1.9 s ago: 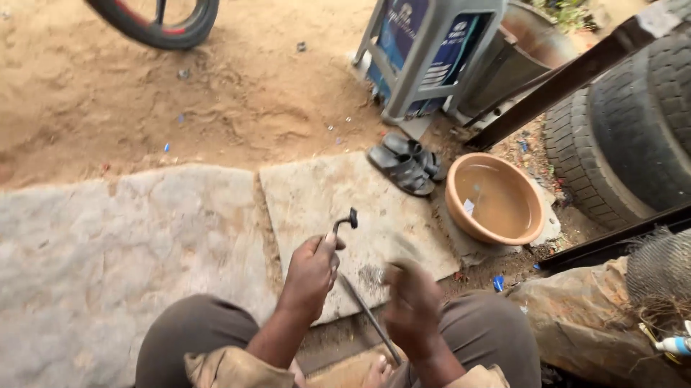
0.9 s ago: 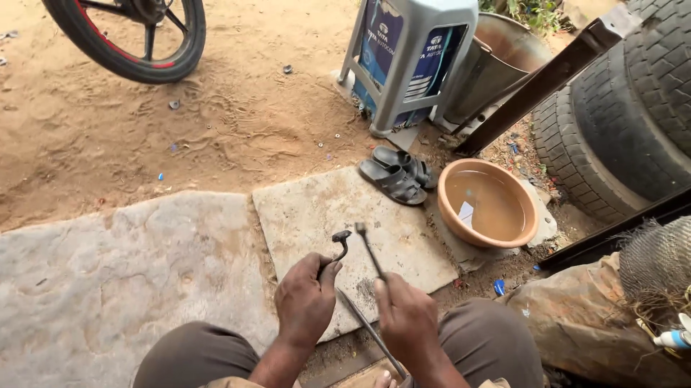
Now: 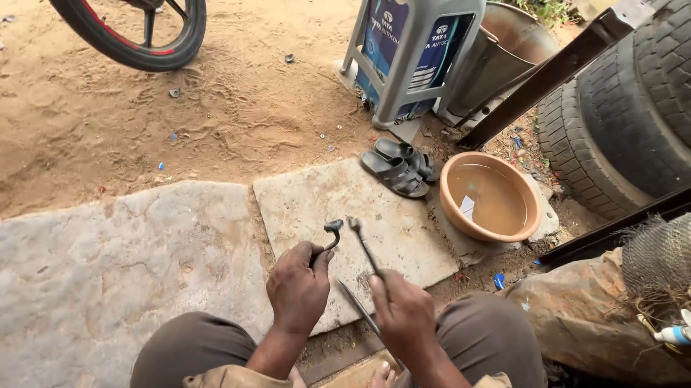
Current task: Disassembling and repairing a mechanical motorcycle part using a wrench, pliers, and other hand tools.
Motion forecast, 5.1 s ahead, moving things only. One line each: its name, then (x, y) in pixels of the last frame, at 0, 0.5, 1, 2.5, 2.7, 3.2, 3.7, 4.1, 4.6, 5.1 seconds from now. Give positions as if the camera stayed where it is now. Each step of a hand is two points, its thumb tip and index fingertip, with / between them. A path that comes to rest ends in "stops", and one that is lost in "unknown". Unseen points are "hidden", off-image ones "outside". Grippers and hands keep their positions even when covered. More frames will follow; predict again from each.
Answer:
bent metal rod with a round black head: (336, 239) (335, 240) (333, 234) (334, 205) (314, 203) (321, 161) (356, 195) (370, 201) (367, 207) (360, 198)
dark open-ended wrench: (371, 261) (375, 257) (421, 257) (501, 243) (498, 200) (402, 181) (426, 212) (434, 203) (400, 216) (436, 205)
left hand: (327, 254)/(320, 259) (327, 250)/(318, 253) (329, 248)/(321, 253) (331, 221)/(333, 231) (310, 214)/(308, 223) (312, 174)/(312, 184) (349, 209)/(363, 216) (364, 214)/(373, 222) (363, 220)/(363, 217) (359, 213)/(358, 211)
right hand: (372, 282)/(372, 289) (393, 278)/(384, 272) (411, 274)/(399, 267) (499, 271)/(472, 270) (493, 237)/(468, 230) (404, 205)/(397, 215) (424, 231)/(416, 234) (433, 223)/(427, 224) (408, 235)/(417, 244) (433, 226)/(426, 230)

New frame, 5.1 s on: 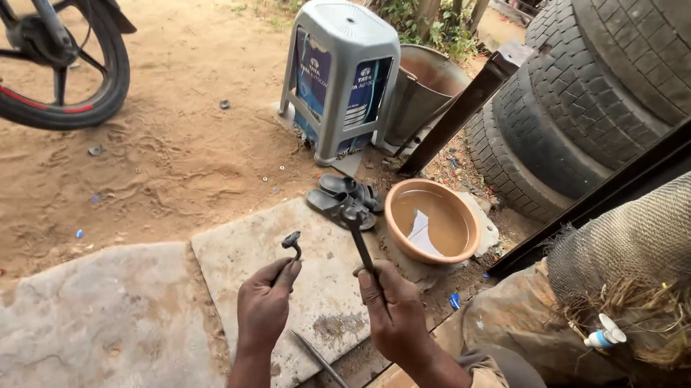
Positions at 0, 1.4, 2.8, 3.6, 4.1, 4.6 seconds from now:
bent metal rod with a round black head: (297, 250) (269, 256) (282, 253) (285, 256) (286, 252) (285, 259)
dark open-ended wrench: (364, 252) (312, 264) (309, 269) (358, 264) (366, 258) (337, 260)
left hand: (296, 267)/(297, 263) (262, 269)/(276, 273) (277, 267)/(287, 270) stops
right hand: (362, 276)/(358, 278) (322, 286)/(327, 292) (335, 283)/(332, 271) (359, 277)/(355, 264) (354, 282)/(354, 273) (340, 287)/(341, 284)

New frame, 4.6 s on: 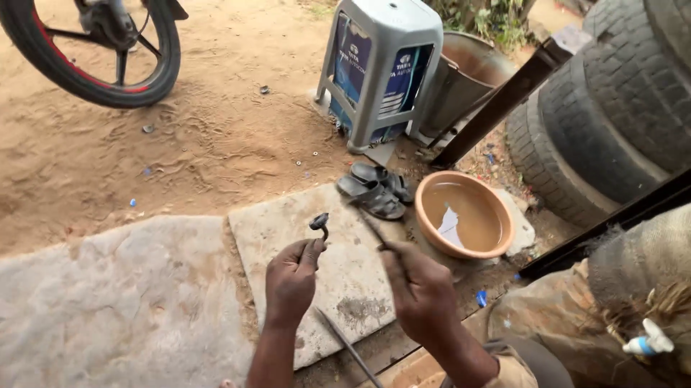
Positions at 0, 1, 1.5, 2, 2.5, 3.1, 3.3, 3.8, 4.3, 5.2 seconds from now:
dark open-ended wrench: (378, 235) (392, 237) (401, 236) (365, 244) (357, 247) (363, 244) (404, 237) (377, 233) (361, 248) (366, 236)
right hand: (379, 260)/(380, 258) (398, 255)/(394, 250) (389, 260)/(382, 253) (374, 262)/(380, 265) (382, 256)/(380, 254) (381, 259)/(382, 258) (402, 249)/(397, 244) (376, 257)/(379, 257) (370, 264)/(375, 268) (371, 256)/(372, 258)

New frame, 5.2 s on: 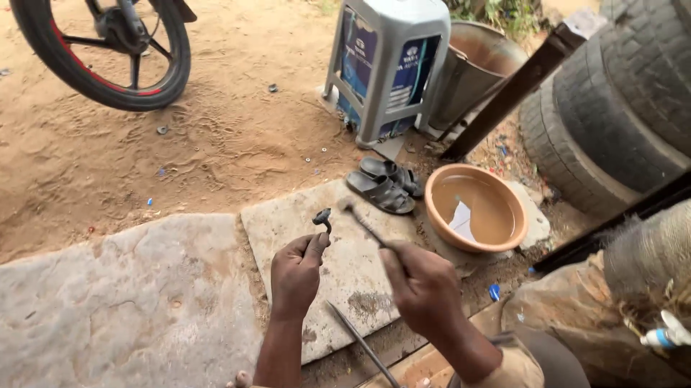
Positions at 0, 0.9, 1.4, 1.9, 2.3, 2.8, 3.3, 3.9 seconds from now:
dark open-ended wrench: (375, 235) (391, 229) (403, 223) (370, 243) (380, 235) (378, 246) (374, 248) (377, 256)
right hand: (380, 255)/(381, 257) (405, 241)/(406, 227) (412, 240)/(414, 216) (386, 260)/(387, 261) (383, 260)/(382, 263) (384, 260)/(384, 255) (379, 268)/(382, 264) (380, 266)/(384, 267)

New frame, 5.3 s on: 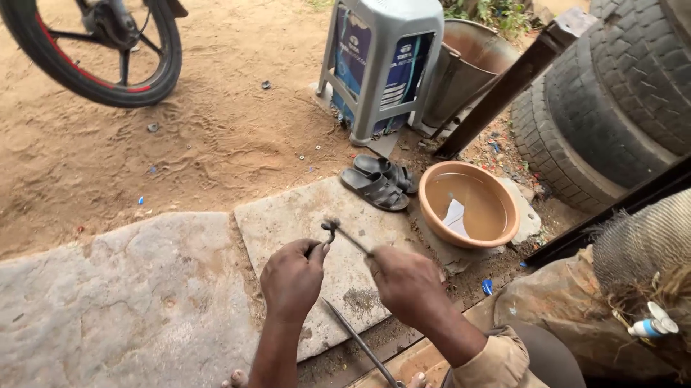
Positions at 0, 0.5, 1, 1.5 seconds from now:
bent metal rod with a round black head: (331, 236) (334, 235) (365, 267) (377, 275)
dark open-ended wrench: (360, 246) (375, 242) (375, 230) (409, 215)
left hand: (324, 247)/(321, 251) (325, 246)/(320, 254) (354, 274)/(350, 278) (371, 287)/(368, 284)
right hand: (372, 258)/(378, 260) (375, 257)/(381, 257) (382, 245)/(381, 243) (397, 230)/(393, 238)

